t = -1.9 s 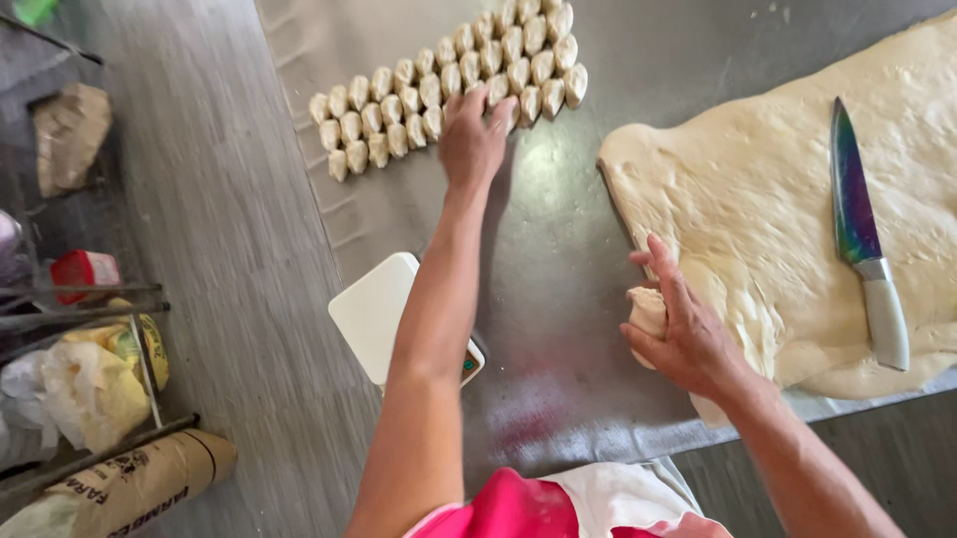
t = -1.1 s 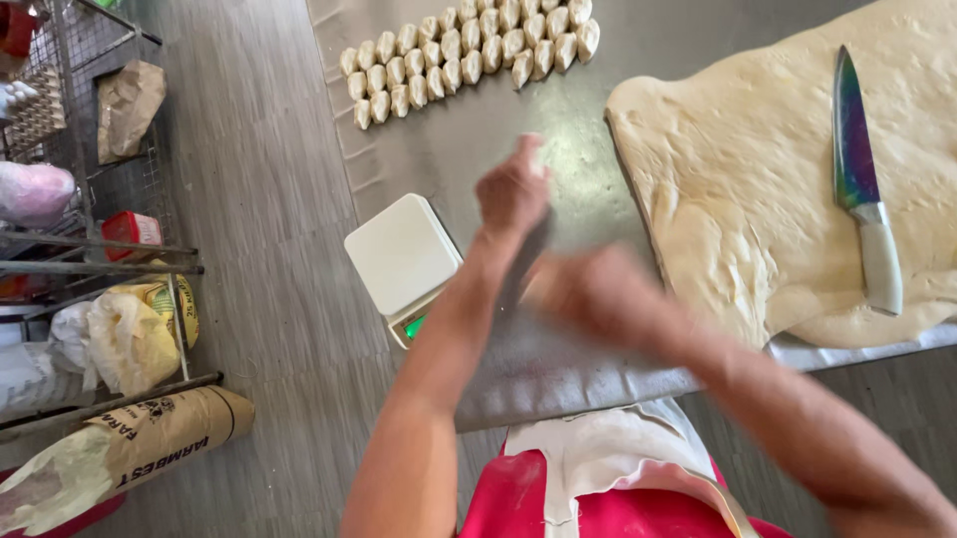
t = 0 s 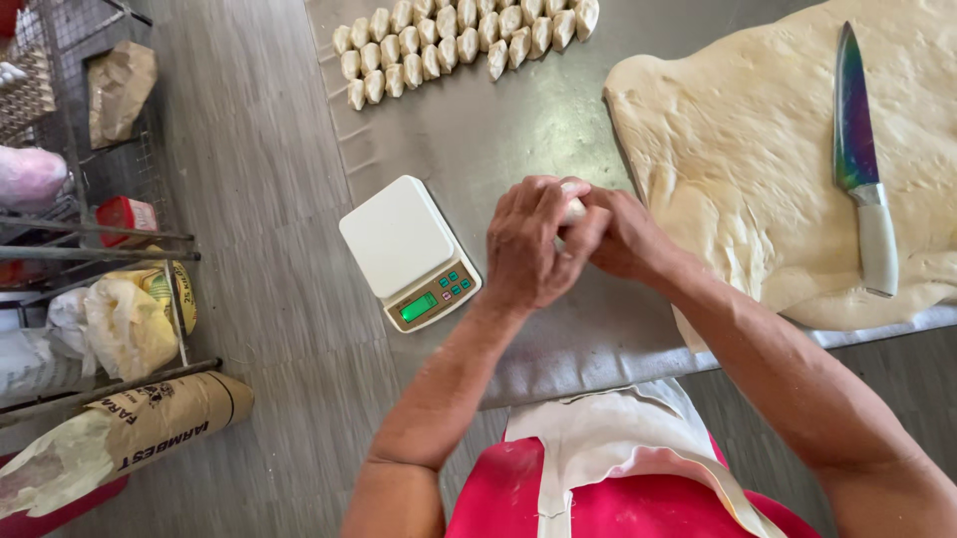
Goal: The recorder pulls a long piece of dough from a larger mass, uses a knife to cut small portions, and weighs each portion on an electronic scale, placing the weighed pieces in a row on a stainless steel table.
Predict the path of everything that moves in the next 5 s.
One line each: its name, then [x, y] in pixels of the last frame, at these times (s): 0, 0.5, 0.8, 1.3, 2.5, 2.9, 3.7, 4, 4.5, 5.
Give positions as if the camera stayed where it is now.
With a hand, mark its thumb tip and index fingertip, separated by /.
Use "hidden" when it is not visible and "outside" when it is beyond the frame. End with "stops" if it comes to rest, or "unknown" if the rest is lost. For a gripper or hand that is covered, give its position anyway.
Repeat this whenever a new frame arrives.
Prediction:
iridescent knife with white handle: [863, 167] [863, 167] [863, 167] [863, 167] [863, 167] [869, 163] [643, 181] [634, 129] [657, 204] [744, 407]
small dough piece: [570, 214] [466, 101] [472, 63] [470, 65] [470, 65] [470, 65] [470, 65] [470, 65] hidden hidden
small dough piece: [617, 225] [613, 231] [608, 228] [571, 201] [448, 73] [448, 73] [448, 73] [448, 73] hidden hidden
left hand: [592, 210]/[576, 185] [461, 100]/[460, 96] [475, 61]/[460, 51] [575, 224]/[568, 201] [492, 72]/[494, 66] [907, 235]/[870, 175] [658, 181]/[624, 149] [647, 168]/[617, 120] [659, 240]/[635, 192] [759, 457]/[721, 396]
right hand: [566, 236]/[563, 215] [576, 264]/[578, 212] [605, 238]/[624, 137] [564, 238]/[559, 227] [700, 358]/[696, 363] [738, 376]/[714, 352] [884, 382]/[824, 341] [911, 333]/[830, 299] [949, 332]/[861, 298] outside/[889, 338]

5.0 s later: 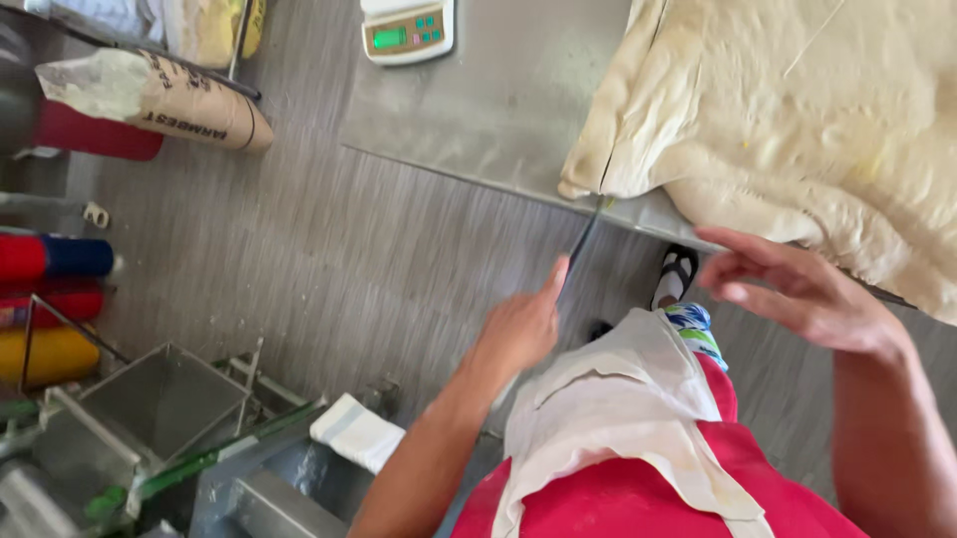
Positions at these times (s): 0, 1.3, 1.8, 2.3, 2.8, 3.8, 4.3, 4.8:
long dough strip: [613, 90] [610, 133] [556, 210] [587, 88] [604, 154] [618, 146] [606, 139] [591, 125]
small dough piece: hidden hidden hidden hidden hidden hidden [452, 107] [461, 69]
left hand: [558, 305]/[562, 242] [500, 104]/[521, 78] [465, 168]/[469, 111] [460, 148]/[460, 102] [520, 153]/[518, 106] [382, 76]/[357, 51] [463, 109]/[465, 95] [484, 60]/[477, 53]
right hand: [733, 292]/[702, 233] [626, 128]/[687, 73] [491, 169]/[527, 158] [476, 140]/[456, 64] [538, 167]/[546, 144] [454, 107]/[474, 51] [465, 140]/[468, 82] [469, 155]/[471, 144]

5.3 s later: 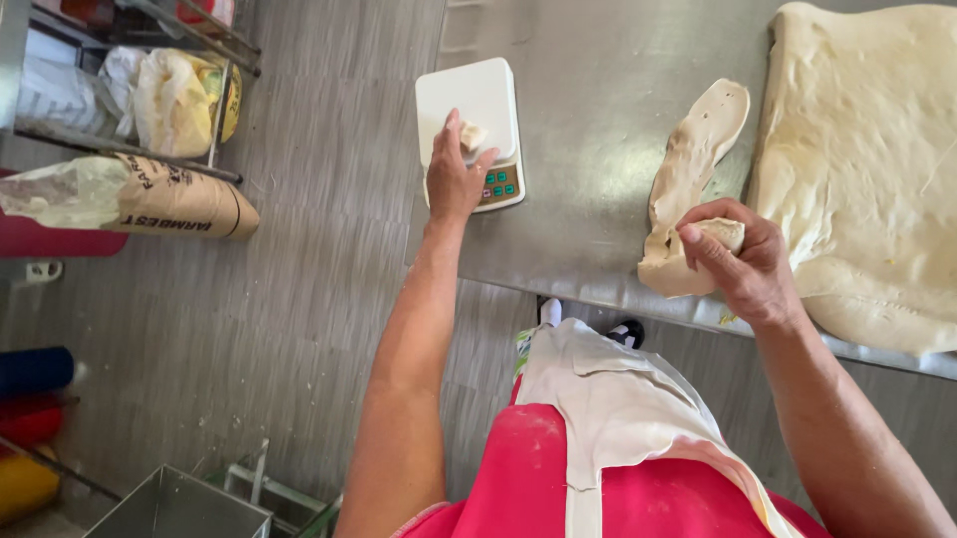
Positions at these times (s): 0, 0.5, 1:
long dough strip: [683, 202] [685, 194] [673, 168]
small dough piece: [471, 136] [474, 140] [509, 32]
left hand: [487, 148]/[452, 109] [455, 150]/[425, 124] [496, 29]/[498, 22]
right hand: [685, 233]/[682, 232] [684, 197]/[675, 203] [671, 142]/[663, 148]

